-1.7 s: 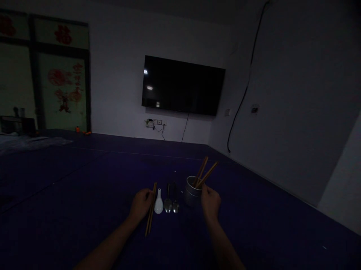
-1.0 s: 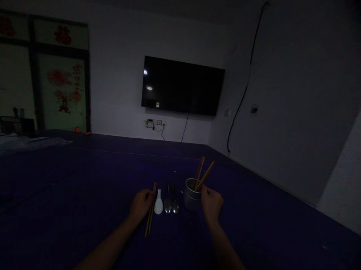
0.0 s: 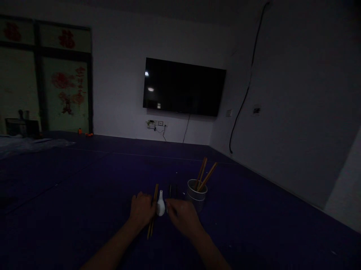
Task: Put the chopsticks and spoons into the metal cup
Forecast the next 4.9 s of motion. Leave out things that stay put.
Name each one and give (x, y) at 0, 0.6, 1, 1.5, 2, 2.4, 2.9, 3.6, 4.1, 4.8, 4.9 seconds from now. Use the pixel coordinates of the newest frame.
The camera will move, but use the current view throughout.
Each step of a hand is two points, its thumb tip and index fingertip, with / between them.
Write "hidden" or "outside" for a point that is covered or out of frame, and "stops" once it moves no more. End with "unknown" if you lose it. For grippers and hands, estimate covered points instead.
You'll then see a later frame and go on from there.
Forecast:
bunch of wooden chopsticks: (153, 211) (153, 211) (153, 210) (149, 209) (149, 208) (148, 209) (148, 208) (148, 208) (152, 201) (184, 192) (198, 190)
left hand: (156, 201)/(151, 206) (159, 208)/(153, 212) (158, 210)/(154, 212) (154, 208)/(149, 210) (152, 208)/(149, 209) (151, 208)/(149, 209) (152, 207)/(151, 210) (151, 207)/(148, 209) (154, 204)/(151, 207) (174, 214)/(173, 213) (176, 216)/(175, 208)
right hand: (169, 205)/(164, 207) (168, 213)/(164, 216) (168, 213)/(163, 216) (168, 212)/(164, 216) (168, 212)/(164, 216) (167, 211)/(164, 215) (168, 211)/(164, 216) (167, 211)/(164, 215) (168, 207)/(166, 215) (181, 189)/(175, 198) (194, 187)/(187, 193)

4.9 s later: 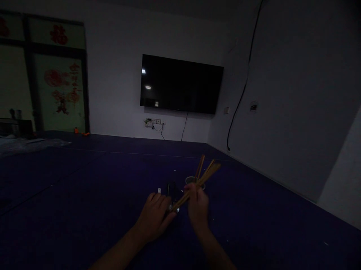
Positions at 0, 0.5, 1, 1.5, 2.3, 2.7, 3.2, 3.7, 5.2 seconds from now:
bunch of wooden chopsticks: (196, 187) (221, 180) (209, 180) (210, 180) (209, 176) stops
white ceramic soup spoon: (159, 191) (159, 191) (159, 191) (159, 191) (159, 191) (159, 191) (159, 191) (159, 201) (157, 201)
left hand: (174, 213)/(173, 206) (167, 204)/(169, 197) (168, 206)/(170, 198) (168, 205)/(170, 205) (168, 204)/(169, 206) (167, 204)/(169, 207) (160, 199)/(161, 202) (162, 208)/(159, 201) (159, 206)/(156, 205)
right hand: (191, 184)/(184, 191) (215, 177)/(209, 182) (203, 180)/(202, 183) (208, 183)/(201, 183) (205, 181)/(202, 181) (204, 179)/(200, 183) (214, 181)/(224, 176) (166, 203)/(162, 205) (165, 207)/(164, 210)

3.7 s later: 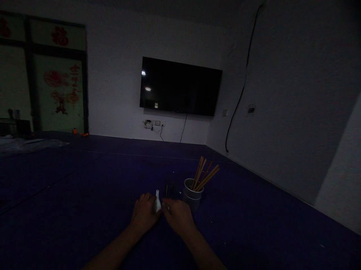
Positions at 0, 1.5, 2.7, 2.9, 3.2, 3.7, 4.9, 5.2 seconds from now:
white ceramic soup spoon: (158, 202) (156, 202) (156, 199) (159, 195) (170, 193) (182, 190) (198, 188) (197, 189)
left hand: (160, 210)/(157, 203) (158, 208)/(155, 206) (158, 207)/(160, 202) (160, 202)/(160, 192) (164, 206)/(168, 195) (165, 204)/(166, 191) (160, 202)/(162, 202) (160, 202)/(162, 202)
right hand: (164, 205)/(161, 207) (164, 208)/(162, 212) (163, 208)/(162, 212) (164, 205)/(162, 209) (177, 188)/(170, 194) (188, 185)/(187, 190) (200, 182)/(201, 184) (199, 185)/(202, 186)

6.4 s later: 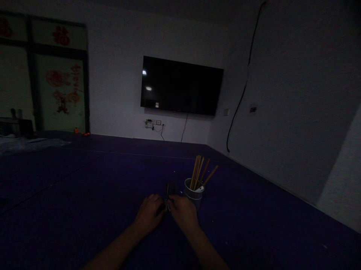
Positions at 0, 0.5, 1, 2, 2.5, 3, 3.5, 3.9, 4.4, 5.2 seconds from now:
metal spoon: (168, 198) (167, 198) (167, 197) (165, 196) (164, 189) (164, 188) (164, 188) (162, 189) (162, 188) (175, 192)
left hand: (163, 211)/(164, 210) (164, 211)/(165, 208) (164, 210)/(168, 206) (163, 212)/(168, 204) (161, 202)/(164, 194) (163, 200)/(164, 196) (163, 198)/(165, 202) (163, 197)/(164, 202) (162, 196)/(163, 202) (165, 204)/(166, 204)
right hand: (171, 201)/(167, 201) (169, 208)/(169, 209) (167, 208)/(168, 208) (169, 209)/(167, 204) (168, 207)/(168, 200) (165, 209)/(167, 202) (165, 208)/(166, 203) (165, 209)/(165, 203) (163, 208)/(163, 201) (174, 193)/(170, 199)

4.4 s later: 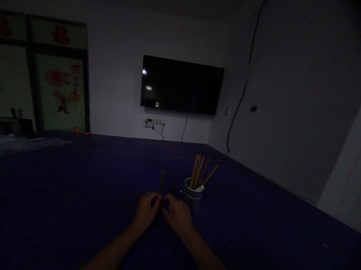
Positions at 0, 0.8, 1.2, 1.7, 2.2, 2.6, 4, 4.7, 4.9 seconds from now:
metal spoon: (161, 187) (175, 191) (205, 187) (208, 184) (205, 185) stops
metal spoon: (174, 191) (174, 191) (174, 191) (174, 191) (174, 191) (174, 191) (174, 199) (173, 198) (170, 193)
left hand: (162, 196)/(163, 202) (165, 203)/(166, 204) (163, 202)/(167, 191) (159, 205)/(168, 196) (160, 205)/(168, 196) (160, 206)/(169, 197) (160, 206)/(169, 197) (160, 206)/(169, 197) (162, 202)/(167, 197)
right hand: (163, 208)/(163, 201) (174, 192)/(170, 199) (210, 187)/(206, 182) (212, 181)/(210, 181) (207, 182)/(210, 182) (204, 184)/(210, 182) (174, 208)/(176, 209) (175, 207)/(173, 211) (172, 205)/(170, 208)

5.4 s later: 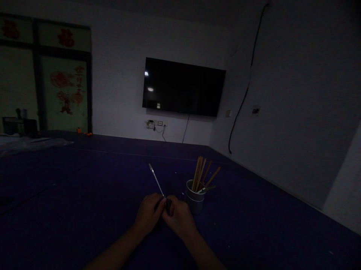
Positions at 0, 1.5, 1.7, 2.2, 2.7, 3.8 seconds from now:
metal spoon: (159, 186) (163, 210) (173, 196) (199, 188) (198, 186) (194, 192)
left hand: (165, 200)/(167, 204) (165, 205)/(165, 209) (166, 204)/(163, 207) (167, 205)/(165, 210) (167, 206)/(164, 212) (167, 206)/(164, 215)
right hand: (165, 206)/(164, 205) (161, 212)/(157, 211) (177, 203)/(170, 198) (200, 187)/(195, 185) (194, 186)/(192, 185) (190, 188)/(192, 191)

